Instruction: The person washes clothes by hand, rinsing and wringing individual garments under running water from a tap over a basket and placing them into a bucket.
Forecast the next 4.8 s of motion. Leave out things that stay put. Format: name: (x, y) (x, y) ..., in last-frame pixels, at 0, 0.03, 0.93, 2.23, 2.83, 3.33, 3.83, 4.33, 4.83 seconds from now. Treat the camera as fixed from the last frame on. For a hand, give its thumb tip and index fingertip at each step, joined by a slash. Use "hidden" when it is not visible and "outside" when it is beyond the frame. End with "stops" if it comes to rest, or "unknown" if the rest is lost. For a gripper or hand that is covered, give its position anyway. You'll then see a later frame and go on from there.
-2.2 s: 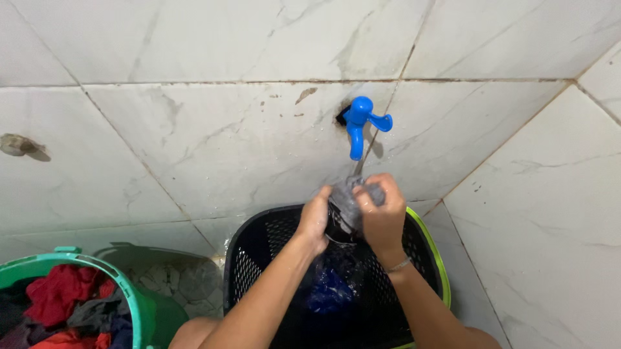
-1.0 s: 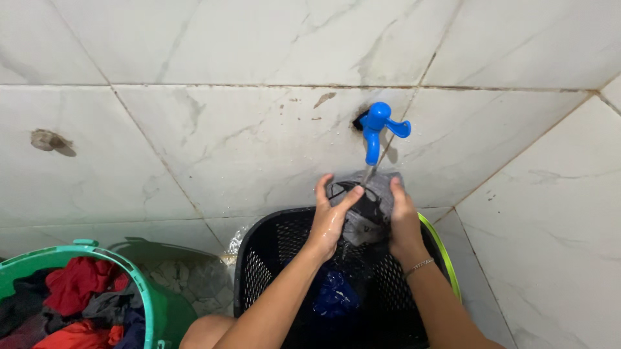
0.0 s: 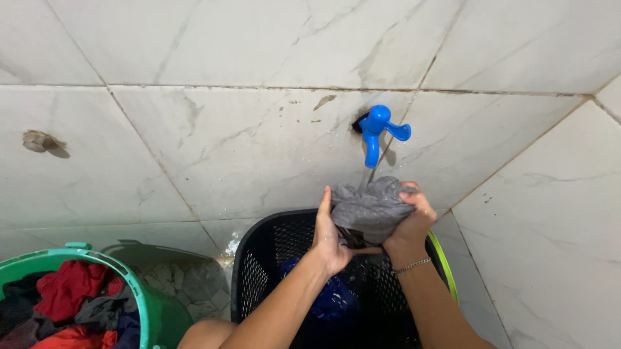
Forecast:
wet gray garment: (372, 210) (373, 210) (375, 208) (375, 204) (365, 207) (362, 216) (376, 209) (348, 211) (358, 230)
left hand: (328, 191)/(366, 200) (327, 191)/(368, 202) (371, 227)/(376, 208) (339, 193)/(325, 183) (345, 186)/(344, 179) (340, 187)/(346, 185) (381, 241)/(378, 195) (342, 178)/(356, 175) (331, 184)/(328, 180)
right hand: (407, 196)/(400, 185) (409, 198)/(402, 185) (384, 180)/(365, 186) (414, 180)/(390, 175) (383, 198)/(385, 188) (399, 194)/(389, 185) (403, 177)/(395, 170) (360, 231)/(354, 204) (380, 211)/(383, 207)

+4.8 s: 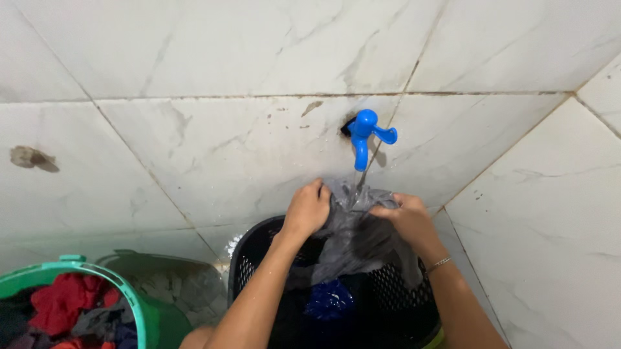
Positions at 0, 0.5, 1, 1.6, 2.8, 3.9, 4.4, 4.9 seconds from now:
wet gray garment: (354, 231) (337, 246) (338, 232) (348, 236) (359, 234) (343, 233) (339, 223) (345, 234)
left hand: (325, 186)/(323, 183) (344, 194)/(340, 204) (337, 185)/(346, 185) (350, 212)/(344, 194) (323, 204)/(312, 202) (312, 178)/(304, 190) (283, 154)/(282, 167) (288, 157)/(285, 164)
right hand: (375, 211)/(378, 207) (369, 215)/(373, 210) (352, 203)/(347, 208) (367, 190)/(354, 197) (390, 179)/(398, 174) (391, 198)/(394, 209) (385, 185)/(385, 177) (390, 203)/(392, 198)

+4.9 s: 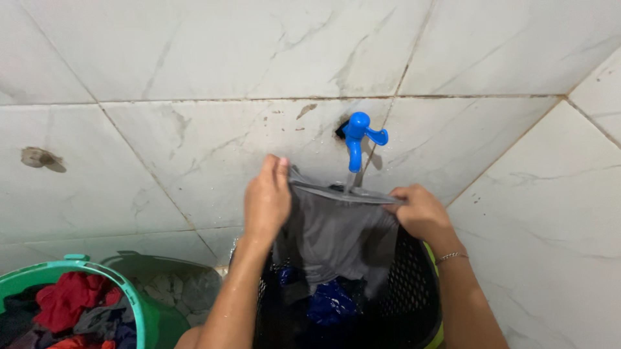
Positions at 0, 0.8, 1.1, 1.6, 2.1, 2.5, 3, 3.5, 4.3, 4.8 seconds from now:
wet gray garment: (340, 235) (355, 214) (361, 195) (411, 188) (341, 234) (350, 223) (346, 215) (375, 210) (335, 206) (352, 220)
left hand: (284, 160)/(281, 167) (344, 240)/(330, 196) (379, 245)/(326, 204) (342, 232)/(336, 224) (341, 212)/(332, 194) (346, 213)/(339, 191) (333, 204)/(328, 183) (336, 229)/(330, 225) (294, 182)/(307, 181) (323, 194)/(333, 196)
right hand: (384, 205)/(387, 200) (372, 180)/(370, 170) (380, 173)/(385, 172) (473, 161)/(480, 161) (376, 270)/(376, 223) (337, 284)/(342, 240) (330, 243)/(337, 223) (366, 198)/(375, 175) (366, 213)/(356, 203) (376, 188)/(363, 189)

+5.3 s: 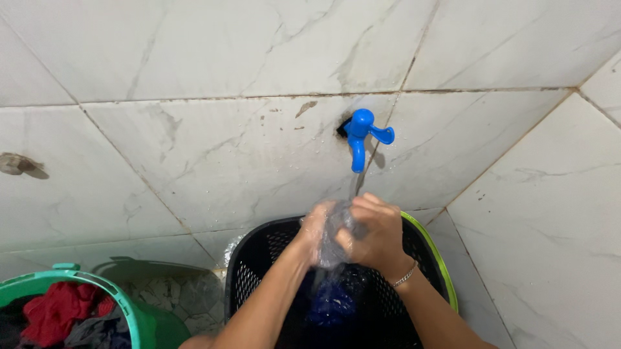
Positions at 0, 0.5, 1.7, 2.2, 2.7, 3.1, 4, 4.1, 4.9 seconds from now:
wet gray garment: (336, 233) (341, 225) (360, 212) (357, 216) (357, 226) (355, 215) (355, 224) (361, 223) (337, 221)
left hand: (337, 204)/(350, 212) (329, 195)/(346, 202) (326, 186)/(338, 180) (331, 195)/(341, 189) (353, 237)/(352, 218) (350, 210)/(341, 198) (349, 235)/(352, 218) (363, 241)/(364, 225) (326, 193)/(345, 200)
right hand: (339, 226)/(346, 220) (352, 204)/(356, 201) (389, 189)/(381, 188) (395, 213)/(387, 203) (379, 194)/(349, 208) (370, 195)/(351, 198) (362, 189)/(345, 196) (359, 187)/(339, 196) (342, 207)/(354, 208)

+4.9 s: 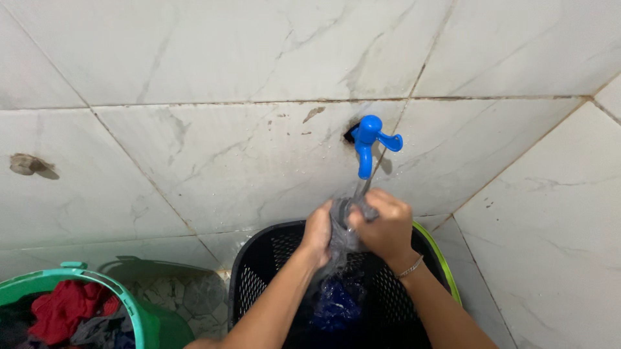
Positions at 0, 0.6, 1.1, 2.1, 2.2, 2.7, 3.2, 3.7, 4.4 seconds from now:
wet gray garment: (344, 225) (368, 220) (348, 205) (369, 219) (373, 221) (377, 217) (343, 206) (357, 215) (347, 219)
left hand: (334, 197)/(353, 203) (343, 200)/(370, 207) (322, 194)/(309, 181) (360, 201)/(353, 187) (367, 205)/(358, 188) (382, 229)/(379, 213) (309, 194)/(308, 184) (369, 240)/(351, 204) (326, 207)/(325, 195)
right hand: (351, 211)/(363, 212) (395, 186)/(405, 203) (392, 195)/(391, 186) (380, 196)/(363, 198) (378, 199)/(364, 197) (380, 193)/(364, 194) (386, 188)/(352, 185) (370, 185)/(349, 189) (369, 189)/(341, 193)

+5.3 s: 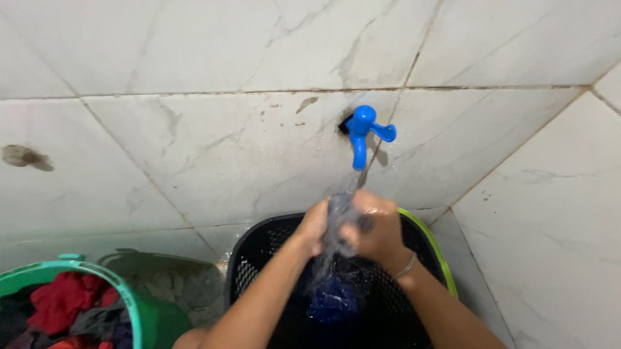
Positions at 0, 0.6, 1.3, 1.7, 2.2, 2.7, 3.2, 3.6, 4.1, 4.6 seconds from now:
wet gray garment: (341, 225) (349, 210) (363, 219) (358, 221) (339, 211) (335, 228) (368, 204) (353, 204) stops
left hand: (332, 196)/(350, 200) (312, 190)/(322, 196) (352, 203)/(347, 197) (352, 218)/(344, 205) (307, 194)/(315, 187) (345, 203)/(352, 212) (350, 198)/(337, 184) (341, 191)/(322, 184) (344, 204)/(335, 194) (344, 187)/(340, 181)
right hand: (337, 237)/(343, 217) (393, 188)/(367, 190) (376, 185)/(359, 188) (369, 190)/(352, 194) (359, 181)/(342, 182) (327, 229)/(334, 216) (398, 167)/(387, 172) (383, 182)/(357, 180) (372, 178)/(344, 181) (373, 180)/(353, 182)

